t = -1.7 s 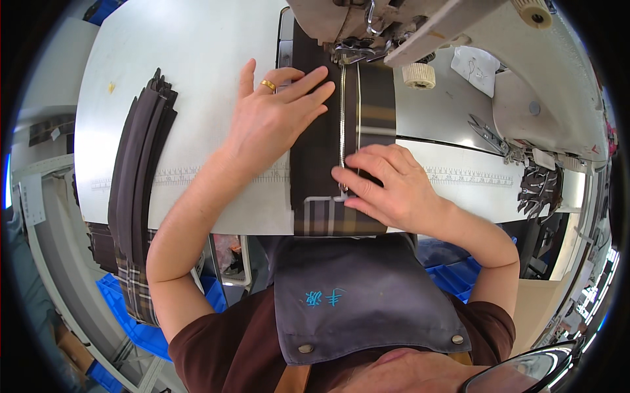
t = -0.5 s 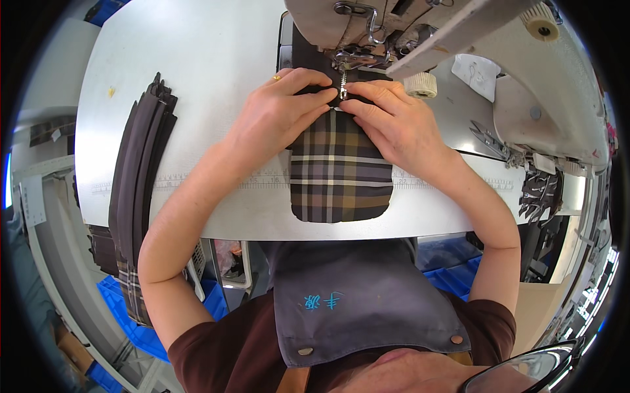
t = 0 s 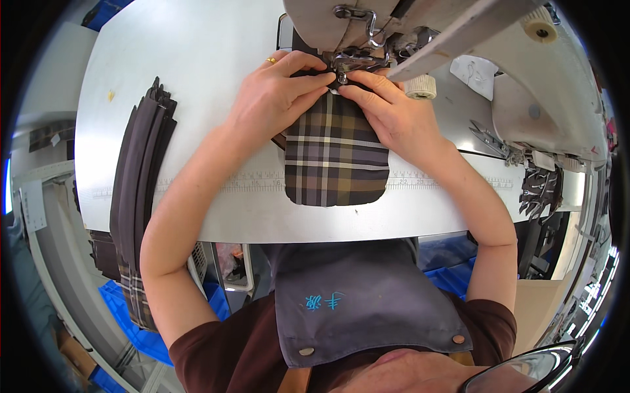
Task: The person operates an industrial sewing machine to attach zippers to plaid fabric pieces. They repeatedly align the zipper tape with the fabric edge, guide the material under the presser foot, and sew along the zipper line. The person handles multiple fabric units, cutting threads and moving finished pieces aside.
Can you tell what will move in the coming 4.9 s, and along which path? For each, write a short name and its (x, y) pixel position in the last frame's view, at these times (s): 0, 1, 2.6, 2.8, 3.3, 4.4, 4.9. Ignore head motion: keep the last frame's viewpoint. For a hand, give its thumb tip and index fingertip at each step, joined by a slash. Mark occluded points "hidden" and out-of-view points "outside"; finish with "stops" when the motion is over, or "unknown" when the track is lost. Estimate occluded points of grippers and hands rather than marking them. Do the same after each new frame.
plaid fabric panel with zipper: (337, 128) (338, 125) (329, 124) (330, 107) (335, 112) (335, 117) (335, 120)
left hand: (320, 89)/(331, 76) (327, 90)/(333, 79) (326, 76)/(324, 68) (320, 75)/(323, 69) (320, 70)/(321, 65) (314, 91)/(328, 81) (303, 95)/(326, 84)
right hand: (363, 108)/(346, 92) (368, 67)/(357, 78) (339, 147)/(337, 118) (327, 157)/(317, 139) (349, 165)/(338, 149) (356, 117)/(349, 102) (364, 102)/(342, 86)

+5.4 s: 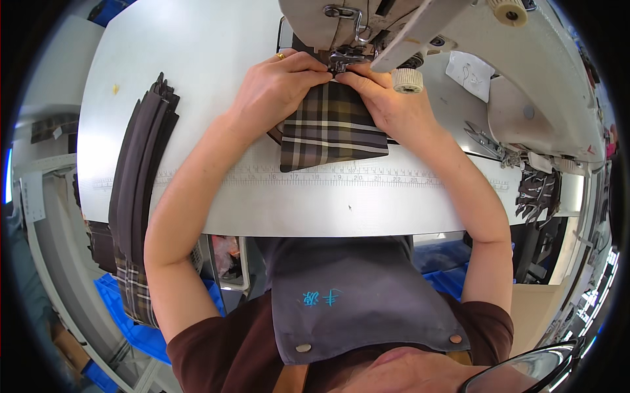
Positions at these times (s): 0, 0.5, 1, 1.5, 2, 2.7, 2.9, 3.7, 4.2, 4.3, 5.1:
plaid fabric panel with zipper: (332, 113) (332, 111) (332, 106) (333, 106) (333, 105) (333, 104) (331, 98) (234, 56) (302, 153) (310, 148) (345, 151)

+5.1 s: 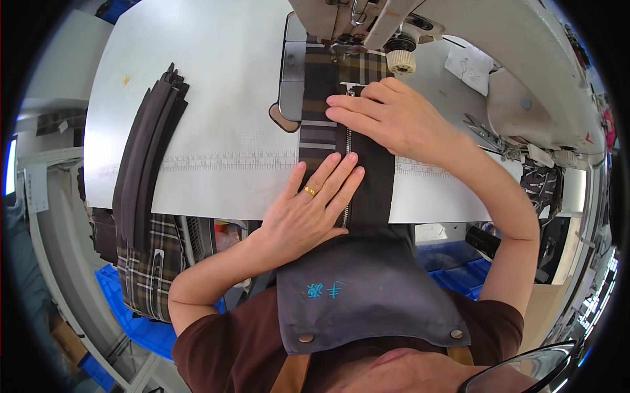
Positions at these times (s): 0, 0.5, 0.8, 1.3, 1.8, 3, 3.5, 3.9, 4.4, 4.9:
left hand: (338, 231)/(357, 171) (339, 233)/(358, 172) (338, 233)/(360, 170) (326, 102)/(345, 83) (322, 85)/(322, 57) (324, 98)/(328, 80) (326, 96)/(329, 81) (325, 96)/(328, 80) (319, 143)/(325, 127) (316, 98)/(329, 79)
right hand: (367, 127)/(342, 111) (356, 126)/(356, 121) (357, 126)/(356, 123) (369, 127)/(363, 118) (359, 108)/(351, 95) (363, 106)/(356, 92) (361, 107)/(353, 92) (355, 103)/(352, 90) (340, 120)/(339, 93) (342, 119)/(333, 90)

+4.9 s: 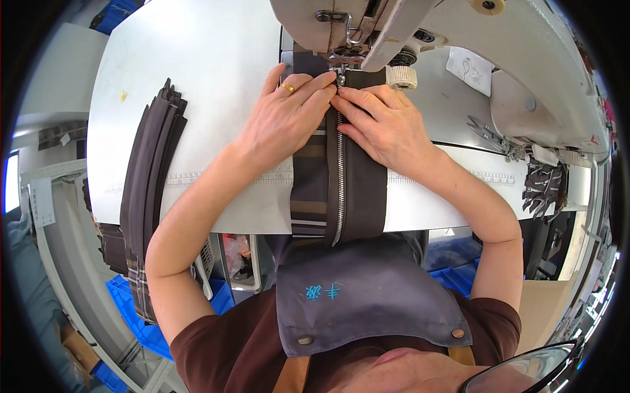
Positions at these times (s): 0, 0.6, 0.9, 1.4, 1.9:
dark brown fabric strip: hidden (131, 206) (137, 140) (265, 204) (267, 196)
left hand: (317, 107)/(329, 87) (178, 142)/(170, 130) (132, 141)/(132, 140) (246, 249)/(262, 217) (248, 183)/(271, 155)
right hand: (344, 127)/(334, 99) (356, 120)/(344, 94) (358, 118)/(345, 92) (348, 121)/(341, 96) (346, 125)/(337, 99)

